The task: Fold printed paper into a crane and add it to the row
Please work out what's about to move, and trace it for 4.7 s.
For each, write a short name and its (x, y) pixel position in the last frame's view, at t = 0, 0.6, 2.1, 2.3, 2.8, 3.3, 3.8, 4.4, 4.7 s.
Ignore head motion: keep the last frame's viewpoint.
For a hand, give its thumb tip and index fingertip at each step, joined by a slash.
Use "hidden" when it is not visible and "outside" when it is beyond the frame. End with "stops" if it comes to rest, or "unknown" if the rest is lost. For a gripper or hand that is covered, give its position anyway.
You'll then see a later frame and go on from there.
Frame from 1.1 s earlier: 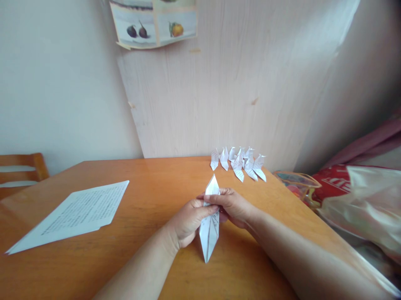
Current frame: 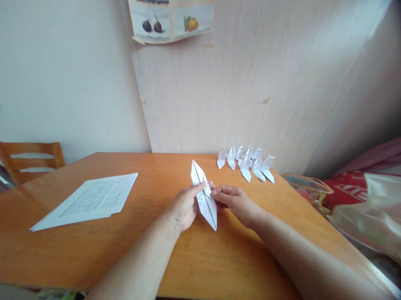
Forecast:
folded white printed paper: (206, 196) (209, 190) (210, 190) (211, 190) (211, 189) (214, 190) (213, 189) (213, 186) (212, 185)
left hand: (207, 183)/(212, 184) (210, 188)/(211, 187) (211, 189)/(212, 190) (211, 190)/(212, 192) (212, 189)/(215, 188) (211, 188)/(214, 185) (207, 190)/(206, 189) (210, 190)/(205, 191) (210, 191)/(204, 193)
right hand: (211, 193)/(213, 201) (217, 188)/(220, 195) (215, 190)/(222, 193) (215, 190)/(222, 194) (216, 190)/(220, 191) stops

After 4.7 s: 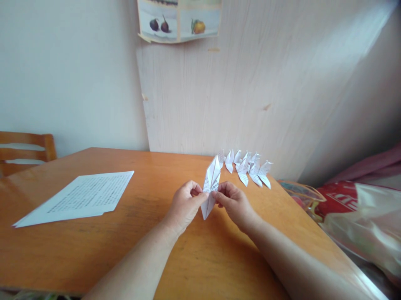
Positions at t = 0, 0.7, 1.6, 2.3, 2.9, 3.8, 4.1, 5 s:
left hand: (208, 193)/(202, 195) (210, 193)/(207, 193) (211, 193)/(208, 195) (210, 193)/(207, 194) (211, 192)/(210, 192) (212, 194)/(213, 193) (217, 194)/(215, 191) (208, 193)/(213, 190)

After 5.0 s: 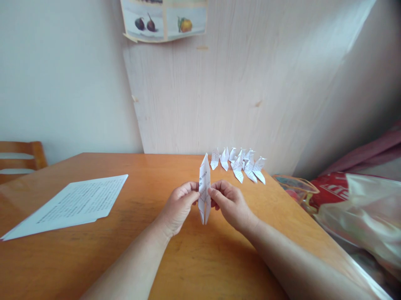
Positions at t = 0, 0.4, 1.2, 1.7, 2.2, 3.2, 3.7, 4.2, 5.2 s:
right hand: (209, 188)/(211, 195) (206, 192)/(208, 198) (206, 191)/(212, 196) (208, 196)/(210, 196) (203, 196)/(205, 199) (207, 193)/(210, 195) (202, 193)/(205, 195) (206, 194)/(208, 197) (206, 190)/(210, 198)

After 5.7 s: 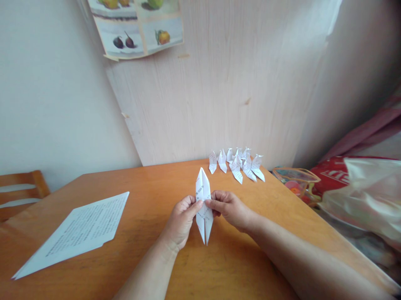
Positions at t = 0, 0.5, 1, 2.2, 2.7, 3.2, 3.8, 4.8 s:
left hand: (205, 201)/(204, 204) (205, 201)/(204, 205) (203, 200)/(204, 203) (202, 200)/(204, 204) (203, 203)/(199, 199) (202, 202)/(193, 198) (202, 203)/(198, 198) (203, 203)/(197, 199)
right hand: (205, 201)/(213, 208) (205, 201)/(214, 209) (206, 202)/(213, 210) (206, 201)/(212, 210) (206, 203)/(206, 196) (208, 202)/(208, 187) (208, 203)/(210, 195) (207, 204)/(210, 199)

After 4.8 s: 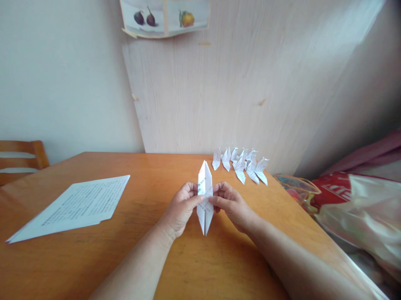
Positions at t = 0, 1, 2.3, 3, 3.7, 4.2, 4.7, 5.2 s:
folded white printed paper: (205, 198) (217, 184) (207, 229) (209, 236) stops
left hand: (207, 195)/(201, 191) (195, 185)/(184, 182) (206, 207)/(203, 193) (207, 218)/(206, 218) (206, 226)/(209, 220) (206, 228)/(208, 222) (207, 227)/(206, 223) (206, 227)/(208, 211)
right hand: (211, 197)/(214, 193) (221, 184)/(223, 183) (213, 214)/(211, 202) (213, 217)/(207, 209) (211, 218)/(206, 210) (213, 215)/(205, 204) (212, 204)/(207, 199) (212, 212)/(216, 214)

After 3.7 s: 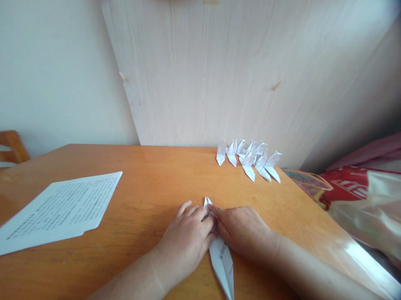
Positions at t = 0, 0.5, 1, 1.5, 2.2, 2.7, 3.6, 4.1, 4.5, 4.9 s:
folded white printed paper: (219, 248) (220, 248) (220, 246) (219, 247) (218, 244) (219, 232) (219, 224) (218, 225) (218, 225) (216, 210)
left hand: (215, 235)/(217, 226) (215, 236)/(216, 229) (216, 236)/(214, 231) (215, 236)/(216, 216) (216, 233)/(198, 218) (214, 214)/(206, 209) (196, 196)/(194, 197) (193, 197)/(191, 198) (193, 197)/(190, 197) (193, 200)/(192, 202)
right hand: (219, 223)/(212, 213) (221, 219)/(211, 205) (220, 206)/(213, 200) (221, 217)/(226, 219) (219, 224)/(224, 223) (216, 212)/(221, 214) (213, 215)/(216, 221) (213, 217)/(217, 224) (214, 217)/(217, 224) (221, 212)/(223, 217)

